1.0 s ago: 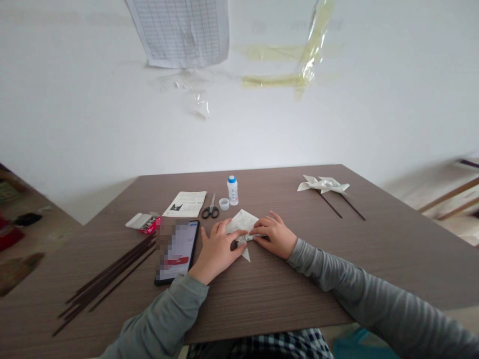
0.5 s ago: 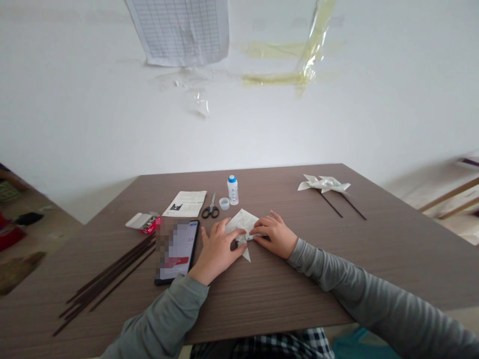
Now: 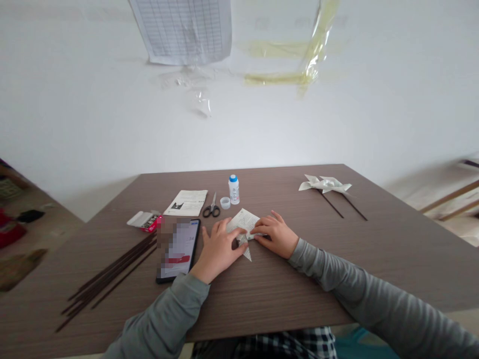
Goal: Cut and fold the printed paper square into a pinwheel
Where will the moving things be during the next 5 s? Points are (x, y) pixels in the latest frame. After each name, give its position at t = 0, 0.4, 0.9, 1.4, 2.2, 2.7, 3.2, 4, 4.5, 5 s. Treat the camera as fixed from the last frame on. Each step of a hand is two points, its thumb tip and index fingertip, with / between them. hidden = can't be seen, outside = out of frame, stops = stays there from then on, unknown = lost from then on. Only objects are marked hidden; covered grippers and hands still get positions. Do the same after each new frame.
left hand: (242, 245)/(246, 233) (242, 245)/(245, 232) (243, 245)/(243, 232) (244, 245)/(244, 233) (243, 245)/(245, 235) (242, 245)/(246, 237) (235, 241)/(238, 228) (238, 236)/(241, 223) (241, 243)/(245, 232) (241, 243)/(245, 234)

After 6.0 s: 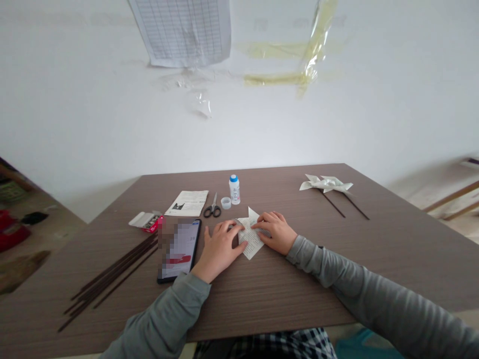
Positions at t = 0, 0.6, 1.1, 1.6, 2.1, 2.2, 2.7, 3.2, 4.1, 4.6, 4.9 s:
white glue bottle with blue top: (235, 189) (235, 189) (235, 189) (235, 190) (243, 189) (248, 190) (255, 194) (255, 195) (264, 201) (264, 206) (262, 208)
right hand: (257, 233)/(248, 230) (259, 220)/(250, 218) (245, 203)/(227, 195) (243, 201)/(226, 193) (250, 198)/(234, 192) (254, 199)/(238, 193) (262, 203)/(247, 198) (262, 203)/(246, 198) (266, 205)/(254, 196) (257, 212)/(264, 213) (252, 215)/(261, 217)

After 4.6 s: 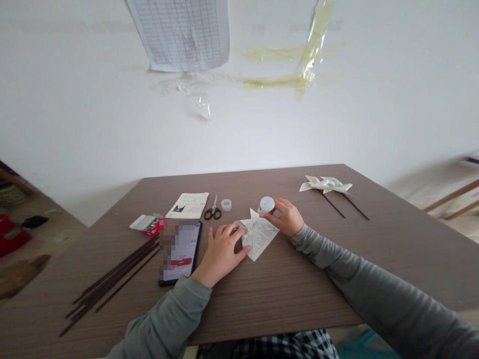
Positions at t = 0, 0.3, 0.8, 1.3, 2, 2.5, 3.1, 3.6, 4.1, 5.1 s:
white glue bottle with blue top: (266, 207) (264, 209) (259, 214) (259, 215) (258, 215) (260, 213) (268, 205) (266, 207) (271, 197) (270, 198)
right hand: (258, 213)/(265, 214) (253, 216)/(263, 218) (250, 222)/(261, 223) (250, 222)/(261, 223) (250, 222)/(261, 223) (250, 222)/(261, 222) (256, 214)/(260, 211) (266, 212)/(256, 200) (272, 207)/(264, 192) (271, 203)/(269, 204)

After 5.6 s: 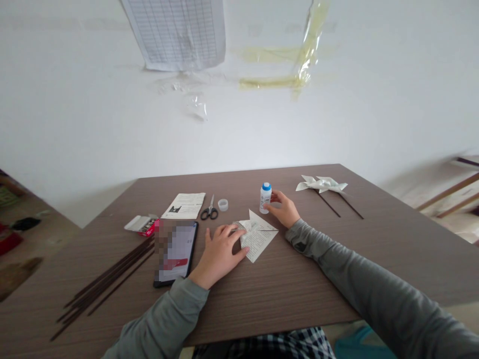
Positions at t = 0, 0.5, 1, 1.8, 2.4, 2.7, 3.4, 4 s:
printed paper square being folded into a pinwheel: (255, 234) (251, 234) (244, 233) (243, 233) (251, 233) stops
white glue bottle with blue top: (265, 198) (261, 195) (237, 192) (231, 193) stops
left hand: (242, 248)/(247, 234) (239, 246)/(244, 234) (229, 244)/(236, 231) (230, 244)/(236, 230) (239, 245)/(244, 232) stops
right hand: (262, 206)/(266, 196) (258, 202)/(261, 194) (235, 200)/(236, 192) (230, 203)/(230, 190) (255, 221)/(250, 214) (255, 239)/(252, 239) (254, 250)/(253, 243) (266, 241)/(252, 243)

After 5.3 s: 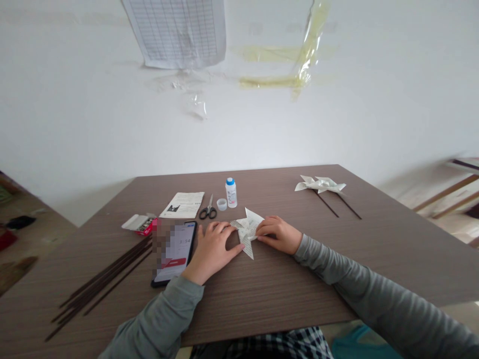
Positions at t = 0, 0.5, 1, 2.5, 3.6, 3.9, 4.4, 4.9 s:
left hand: (238, 244)/(238, 232) (239, 246)/(238, 229) (240, 246)/(243, 230) (241, 246)/(248, 231) stops
right hand: (255, 238)/(253, 241) (256, 230)/(252, 227) (256, 231)/(252, 232) stops

